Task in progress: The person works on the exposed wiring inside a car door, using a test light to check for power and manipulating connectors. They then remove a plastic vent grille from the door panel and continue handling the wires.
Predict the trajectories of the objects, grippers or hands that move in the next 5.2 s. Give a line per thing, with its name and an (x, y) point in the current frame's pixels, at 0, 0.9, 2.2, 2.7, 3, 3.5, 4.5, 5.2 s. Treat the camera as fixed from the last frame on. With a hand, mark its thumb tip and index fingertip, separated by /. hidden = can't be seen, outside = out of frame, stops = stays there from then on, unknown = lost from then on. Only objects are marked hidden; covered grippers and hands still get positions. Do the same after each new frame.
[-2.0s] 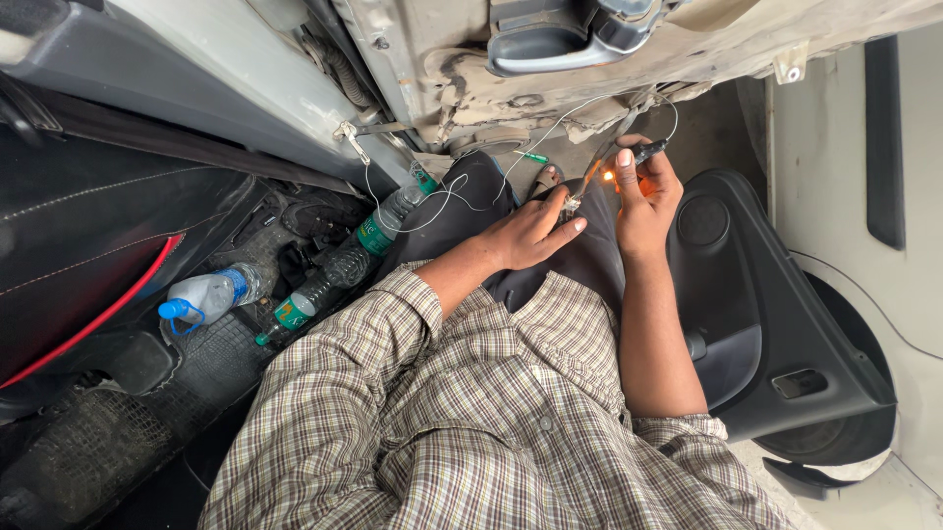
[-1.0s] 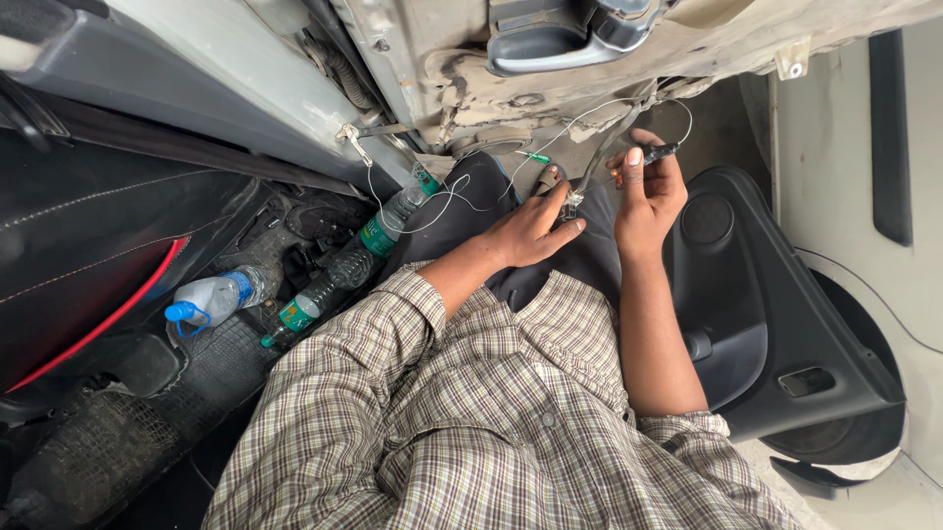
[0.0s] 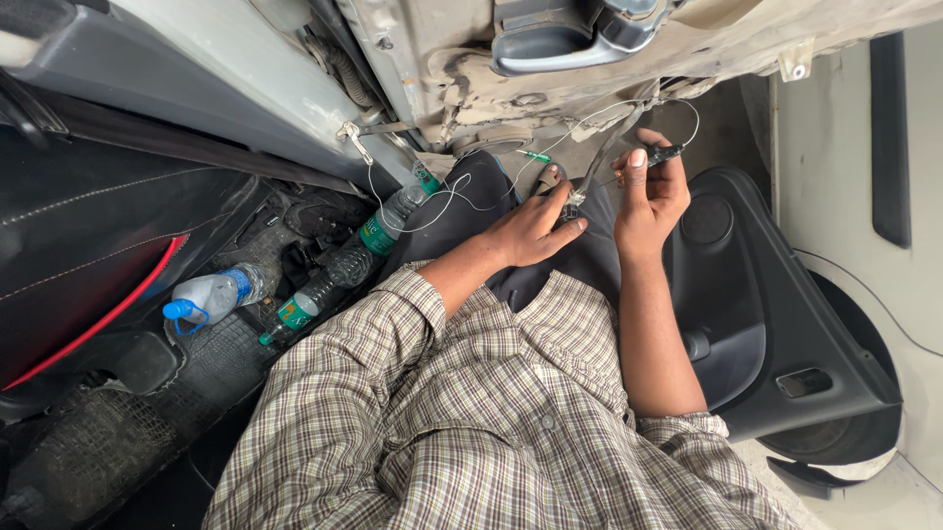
right hand: (636, 152)/(639, 135) (627, 151)/(623, 144) (635, 152)/(623, 138) (644, 154)/(641, 137) (641, 154)/(641, 135) (625, 153)/(615, 143) stops

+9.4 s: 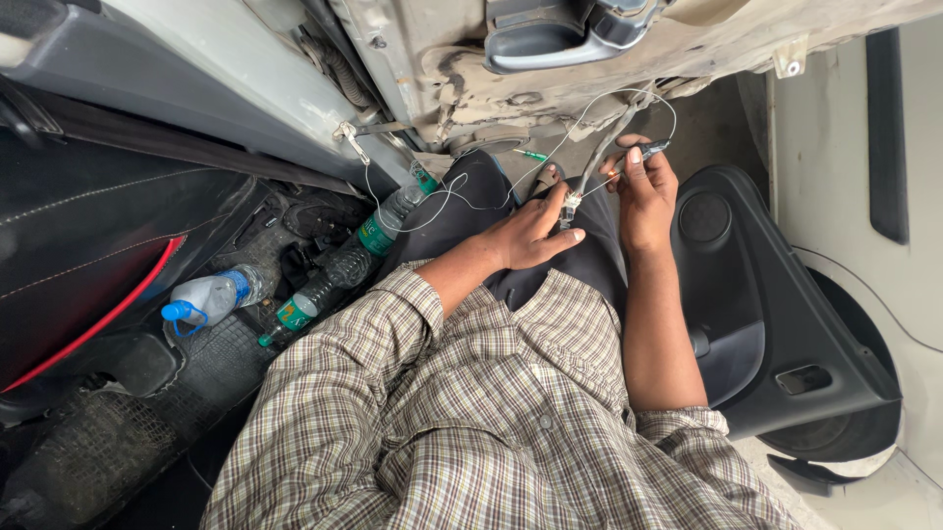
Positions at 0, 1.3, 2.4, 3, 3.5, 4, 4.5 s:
test light probe with wire lead: (631, 163) (631, 162) (631, 164) (633, 165) (658, 173) (654, 177) (588, 161)
wiring harness connector: (570, 206) (572, 207) (572, 208) (565, 198) (624, 188) stops
left hand: (577, 237)/(563, 186) (572, 237)/(561, 179) (576, 236)/(569, 182) (580, 225)/(567, 173) (567, 212)/(567, 156) (581, 138)/(579, 97) (582, 168)/(595, 157)
right hand: (634, 151)/(620, 141) (636, 150)/(622, 140) (635, 153)/(622, 141) (637, 155)/(629, 143) (674, 157)/(662, 147) (650, 166)/(644, 158) (574, 183)/(578, 167)

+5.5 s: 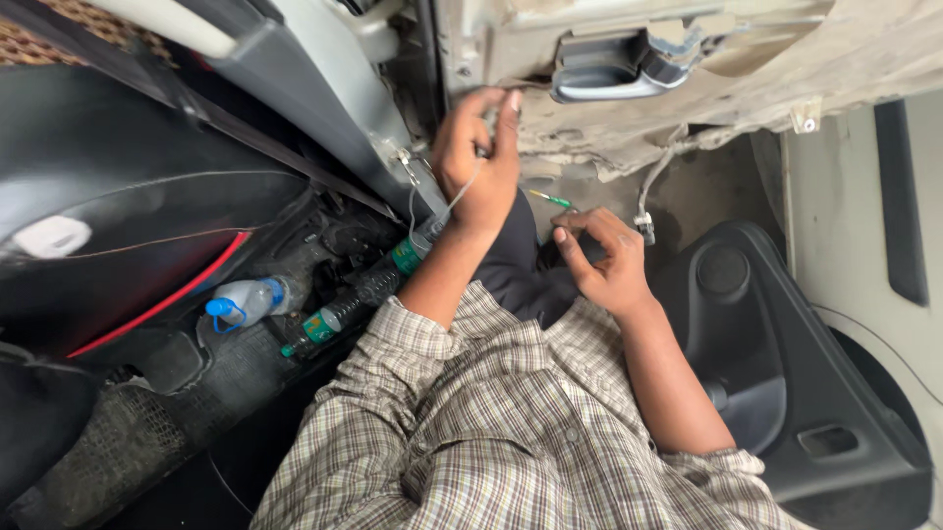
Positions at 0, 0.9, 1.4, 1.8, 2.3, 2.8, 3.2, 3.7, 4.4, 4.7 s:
translucent plastic door liner sheet: (693, 106) (701, 101) (705, 100) (699, 94) (703, 94) (703, 109) (669, 117) (723, 95) (731, 84) (702, 99)
left hand: (515, 97)/(500, 93) (519, 113)/(511, 108) (532, 145)/(523, 150) (539, 156)/(534, 157) (552, 178)/(547, 184) (590, 223)/(586, 224) (564, 255)/(566, 249) (549, 268)/(548, 264) (774, 184)/(771, 146) outside/(874, 49)
right hand: (560, 232)/(562, 222) (555, 236)/(556, 226) (557, 105)/(554, 127) (561, 109)/(577, 137) (579, 135)/(588, 166) (617, 181)/(626, 205) (612, 233)/(610, 247) (826, 53)/(792, 99) (805, 77)/(812, 119) (777, 118)/(791, 128)

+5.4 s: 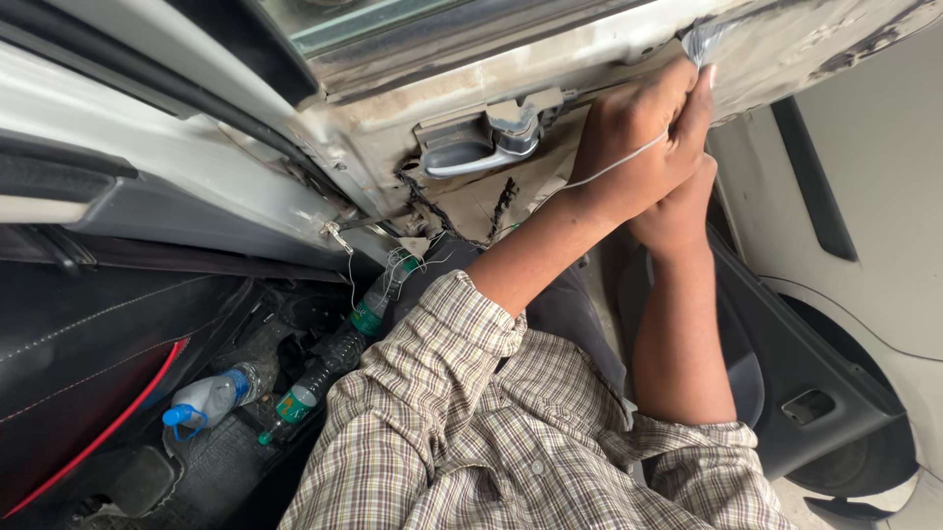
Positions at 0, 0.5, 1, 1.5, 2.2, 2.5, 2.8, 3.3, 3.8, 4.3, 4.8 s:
translucent plastic door liner sheet: (567, 147) (582, 137) (589, 134) (605, 127) (619, 143) (622, 149) (633, 165) (628, 165) stops
left hand: (713, 84)/(691, 105) (728, 114)/(718, 115) (723, 131)/(710, 141) (740, 138)/(723, 144) (737, 179)/(740, 166) (739, 194)/(747, 177) (741, 218)/(746, 202) (739, 203)/(729, 202) (727, 202)/(722, 199) (729, 197)/(708, 220) (725, 192)/(711, 208)
right hand: (625, 155)/(646, 135) (808, 6)/(767, 64) (818, 17)/(769, 81) outside/(801, 33) (859, 36)/(813, 85) (870, 52)/(830, 101) (877, 104)/(831, 139) (677, 198)/(677, 196) (559, 199)/(563, 190) (567, 200)/(567, 187) (551, 215)/(570, 182)

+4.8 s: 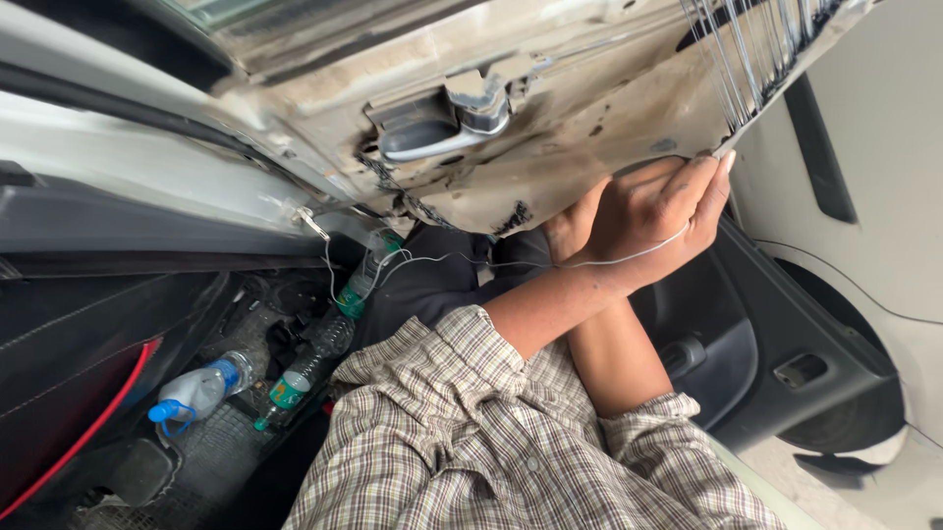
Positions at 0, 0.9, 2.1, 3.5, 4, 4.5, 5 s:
translucent plastic door liner sheet: (619, 132) (601, 110) stops
left hand: (728, 165)/(713, 183) (570, 323)/(566, 320) (541, 295)/(531, 307) (414, 215)/(422, 230) (405, 211)/(411, 221) (419, 213)/(418, 226) (427, 233)/(438, 243)
right hand: (540, 193)/(559, 157) (560, 121)/(543, 114) (532, 126)/(541, 102) (497, 291)/(498, 279) (479, 235)/(477, 221) (475, 277)/(461, 262) (474, 273)/(453, 255)

